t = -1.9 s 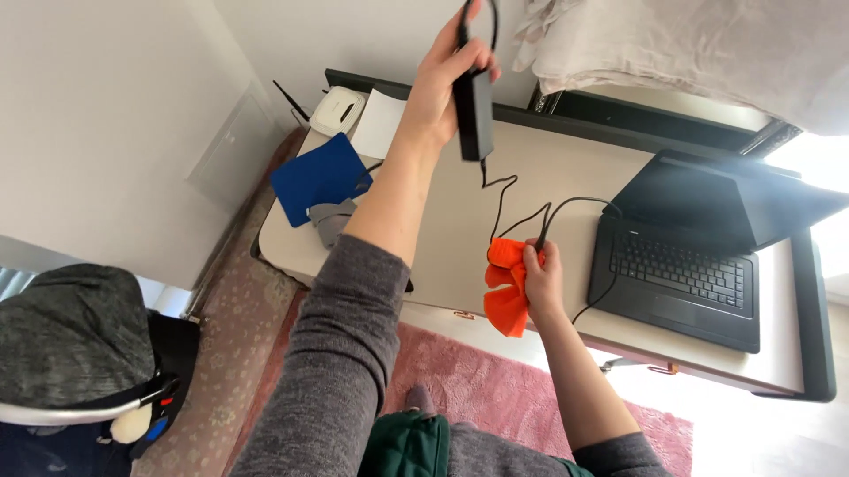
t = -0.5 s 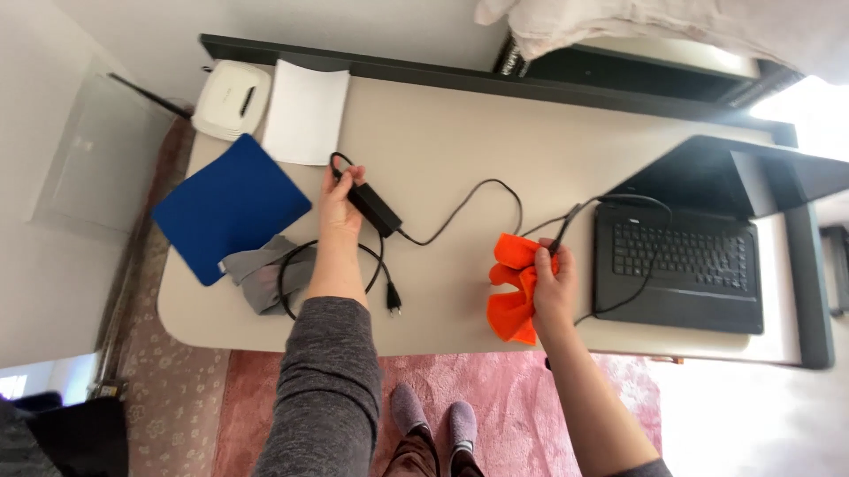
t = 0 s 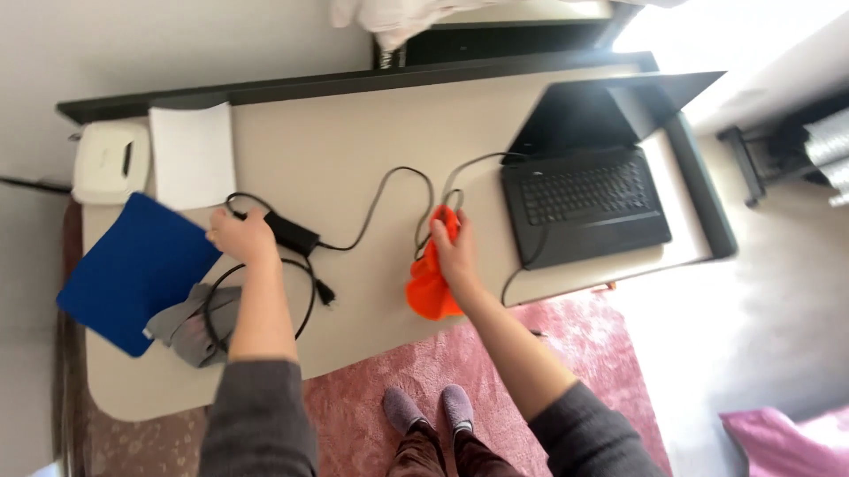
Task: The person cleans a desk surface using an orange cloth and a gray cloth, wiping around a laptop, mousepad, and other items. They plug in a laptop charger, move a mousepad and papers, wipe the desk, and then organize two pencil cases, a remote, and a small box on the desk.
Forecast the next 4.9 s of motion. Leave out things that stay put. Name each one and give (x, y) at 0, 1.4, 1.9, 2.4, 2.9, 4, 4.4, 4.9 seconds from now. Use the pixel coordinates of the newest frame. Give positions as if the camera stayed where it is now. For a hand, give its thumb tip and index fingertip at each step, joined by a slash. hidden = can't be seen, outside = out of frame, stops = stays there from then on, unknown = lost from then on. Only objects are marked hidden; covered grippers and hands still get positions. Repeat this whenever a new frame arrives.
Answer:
black laptop charger with cable: (292, 235) (308, 236) (346, 238) (460, 109) (378, 181) (432, 175) (486, 159) (571, 137)
orange cloth: (431, 272) (474, 317) (468, 282) (398, 189) (404, 143) (519, 247) (548, 233) (541, 240)
black laptop: (584, 172) (584, 172) (584, 172) (584, 172) (584, 172) (583, 175) (598, 171) (616, 163)
left hand: (269, 206)/(231, 211) (463, 284)/(457, 258) (465, 226)/(451, 229) (335, 147)/(353, 174) (331, 122)/(361, 143) (516, 192)/(498, 201) (543, 177)/(524, 192) (524, 186)/(524, 199)
right hand: (440, 223)/(457, 214) (585, 328)/(583, 321) (705, 289)/(691, 301) outside (788, 8)/(770, 41) (653, 182)/(651, 177) (654, 184)/(652, 181) (661, 177)/(655, 175)

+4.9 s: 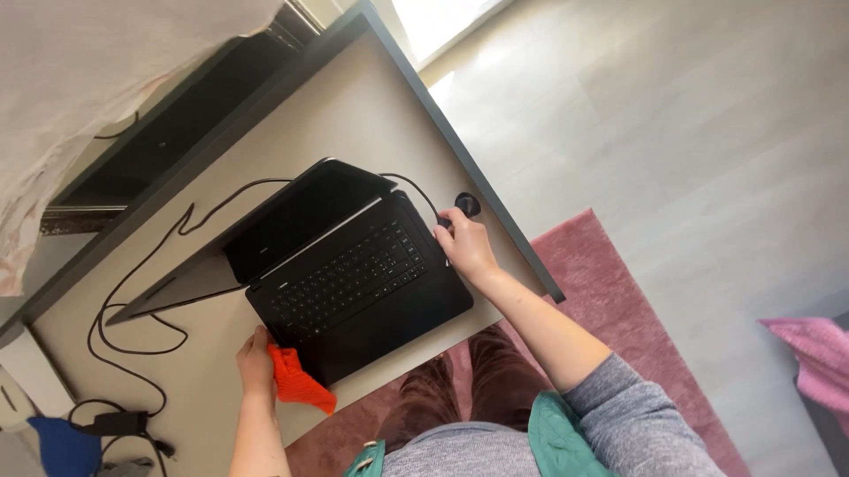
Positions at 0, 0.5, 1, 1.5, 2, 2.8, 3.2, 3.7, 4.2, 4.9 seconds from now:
black laptop charger with cable: (119, 423) (161, 386) (162, 368) (161, 359) (154, 365) (148, 371) (139, 379) (131, 389) (135, 430) (135, 430)
left hand: (260, 327)/(276, 330) (263, 323)/(273, 335) (261, 318)/(268, 338) (258, 320)/(269, 338) (261, 318)/(276, 320) (267, 319)/(277, 318) (266, 320)/(278, 318) (264, 317)/(277, 314) (263, 321)/(269, 322) (262, 345)/(266, 331)
right hand: (438, 227)/(440, 216) (450, 236)/(449, 214) (454, 238)/(448, 237) (437, 185)/(442, 178) (431, 187)/(439, 177) (435, 177)/(435, 181) (431, 181)/(438, 200) (432, 183)/(437, 200) (444, 210)/(438, 218) (442, 226)/(441, 222)

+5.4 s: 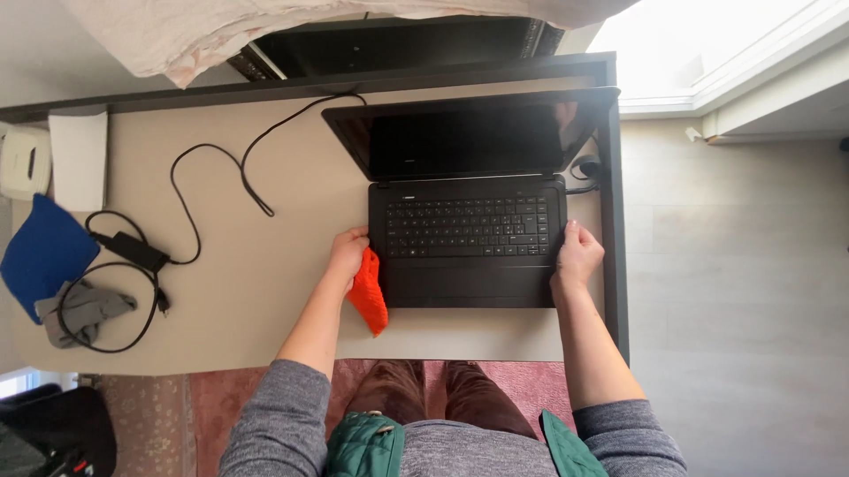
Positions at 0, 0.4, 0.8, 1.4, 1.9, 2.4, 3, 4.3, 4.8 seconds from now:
orange cloth: (369, 291) (368, 288) (365, 280) (369, 285) (367, 279) (370, 279) (394, 293) (341, 295) (353, 292)
black laptop: (467, 201) (470, 197) (471, 193) (473, 194) (471, 193) (471, 192) (484, 194) stops
left hand: (368, 238)/(371, 226) (370, 237)/(373, 223) (368, 230)/(370, 220) (369, 238)/(370, 227) (369, 236)/(371, 225) (369, 233)/(370, 224) (374, 264)/(367, 257) (82, 443)/(96, 433) (113, 375)/(117, 356)
right hand: (572, 227)/(567, 228) (572, 219)/(567, 220) (572, 217)/(568, 217) (578, 215)/(574, 216) (575, 217)/(573, 218) (575, 216)/(572, 215) (526, 272)/(541, 258) (293, 293)/(310, 269) (146, 285)/(144, 262)

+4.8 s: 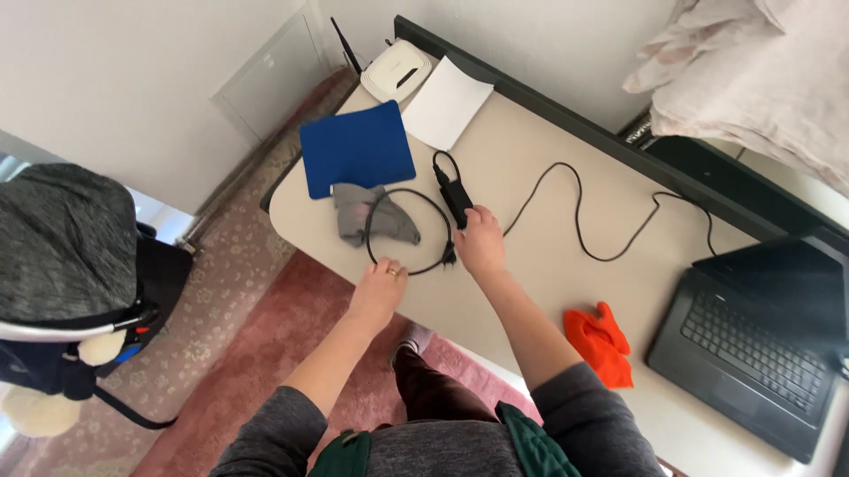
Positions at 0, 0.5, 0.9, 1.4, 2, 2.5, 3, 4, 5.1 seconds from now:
black laptop charger with cable: (458, 203) (460, 193) (542, 109) (498, 64) outside outside outside outside outside
left hand: (393, 287)/(403, 273) (417, 270)/(420, 273) (449, 158)/(434, 161) (341, 47)/(317, 52) outside outside outside (362, 7)/(362, 13) outside
right hand: (460, 231)/(471, 213) (458, 213)/(476, 195) (524, 136)/(529, 135) (499, 110)/(508, 120) (423, 77)/(441, 70) outside outside/(477, 2) (479, 20)/(490, 27) (448, 13)/(454, 10)

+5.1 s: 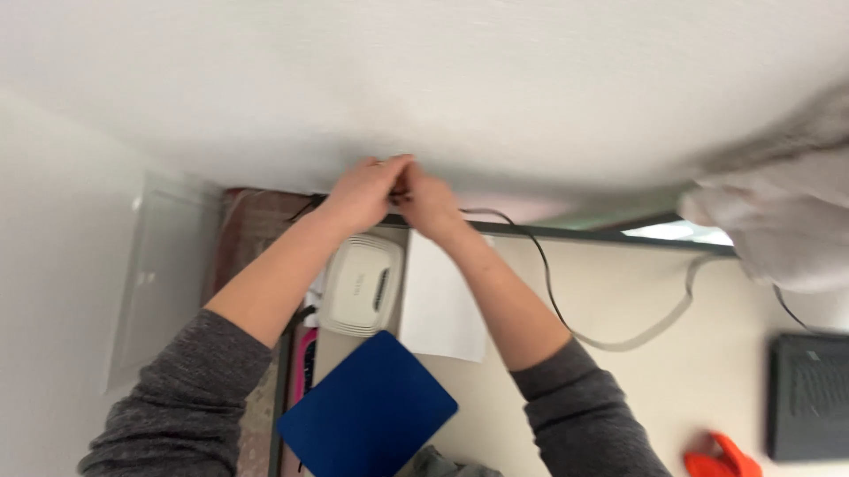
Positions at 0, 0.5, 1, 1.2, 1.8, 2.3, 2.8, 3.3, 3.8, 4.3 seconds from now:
black laptop charger with cable: (399, 193) (417, 195) (469, 209) (489, 213) (460, 204) (554, 215) (570, 223) (657, 261) stops
blue mousepad: (367, 411) (367, 411) (367, 411) (367, 411) (367, 411) (367, 411) (367, 411) (367, 411) (364, 403) (367, 389)
gray cloth: (448, 465) (448, 465) (448, 465) (448, 465) (448, 465) (448, 465) (448, 465) (448, 465) outside (427, 451)
left hand: (385, 197)/(406, 162) (393, 201)/(389, 201) (432, 200)/(431, 202) (435, 196)/(433, 196) (417, 279)/(416, 273) (390, 333)/(393, 325) (386, 359)/(388, 351) (366, 387)/(370, 378) (301, 447)/(269, 442) (315, 454)/(287, 429)
right hand: (402, 196)/(405, 181) (502, 219)/(504, 213) (513, 186)/(512, 186) (495, 187)/(494, 184) (476, 199)/(471, 195) (484, 202)/(491, 209) (492, 192)/(503, 214) (499, 212)/(513, 216) (446, 460)/(459, 433) outside

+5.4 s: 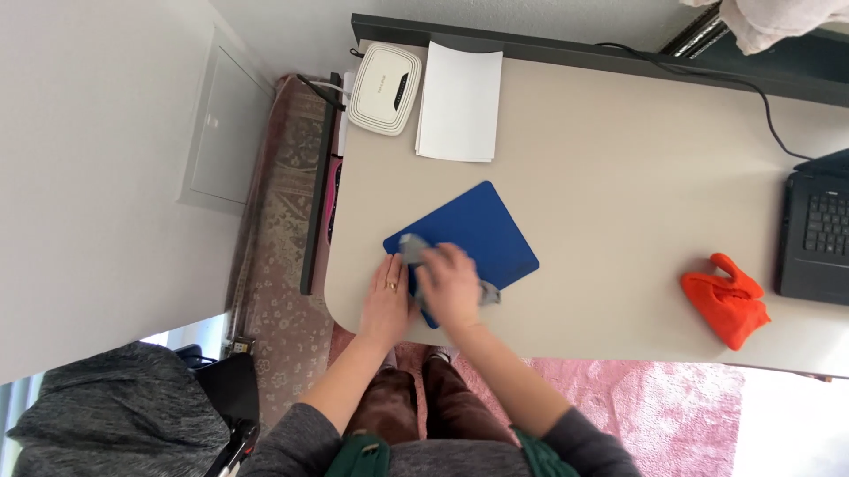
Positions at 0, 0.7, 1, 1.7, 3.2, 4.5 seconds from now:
blue mousepad: (464, 249) (451, 255) (459, 254) (454, 250) (464, 253) (372, 288)
gray cloth: (444, 269) (497, 221) (460, 235) (525, 236) (576, 268) (490, 278)
left hand: (416, 299)/(404, 269) (427, 308)/(403, 263) (427, 312)/(401, 265) (422, 308)/(399, 262) (409, 260)/(389, 236) (356, 279)/(344, 267)
right hand: (424, 268)/(428, 255) (465, 209)/(466, 206) (423, 231)/(420, 229) (483, 228)/(485, 226) (547, 249)/(554, 242) (474, 273)/(491, 251)

